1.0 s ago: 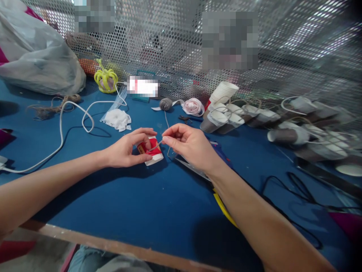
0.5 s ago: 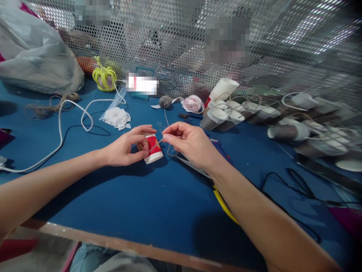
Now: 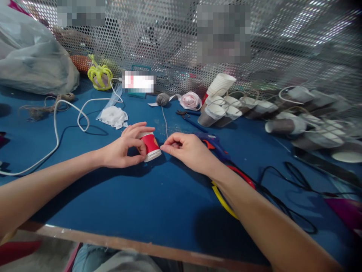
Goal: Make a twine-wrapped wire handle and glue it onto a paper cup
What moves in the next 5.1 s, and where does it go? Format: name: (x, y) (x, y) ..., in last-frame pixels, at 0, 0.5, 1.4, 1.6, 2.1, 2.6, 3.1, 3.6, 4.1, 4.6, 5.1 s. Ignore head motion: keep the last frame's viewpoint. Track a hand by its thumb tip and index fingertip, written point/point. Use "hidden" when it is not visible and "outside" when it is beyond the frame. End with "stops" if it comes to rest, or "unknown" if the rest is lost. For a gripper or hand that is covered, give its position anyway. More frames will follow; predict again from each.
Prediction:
red and white paper cup: (149, 145) (150, 145) (149, 145) (149, 145) (149, 145) (149, 145) (149, 145) (150, 144) (150, 144) (152, 141) (152, 152)
left hand: (142, 156)/(142, 159) (146, 161)/(143, 159) (144, 157)/(143, 159) (143, 157)/(143, 159) (143, 157)/(143, 160) (146, 156)/(144, 160) (145, 157)/(143, 160) (145, 158)/(144, 160) (147, 158)/(146, 160) (147, 154)/(143, 138) (160, 163)/(155, 150)
right hand: (161, 147)/(165, 150) (162, 148)/(166, 152) (164, 148)/(168, 152) (163, 148)/(167, 152) (163, 149)/(166, 153) (163, 149)/(165, 153) (162, 148)/(164, 152) (164, 147)/(165, 149) (152, 161)/(151, 163) (163, 157)/(166, 165) (171, 165)/(173, 173)

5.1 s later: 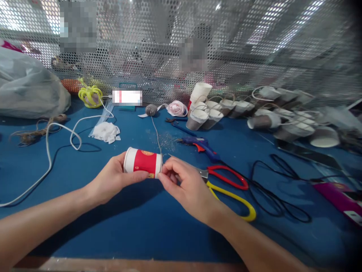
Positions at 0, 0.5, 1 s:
right hand: (162, 173)/(164, 181) (159, 175)/(162, 176) (178, 152)/(176, 161)

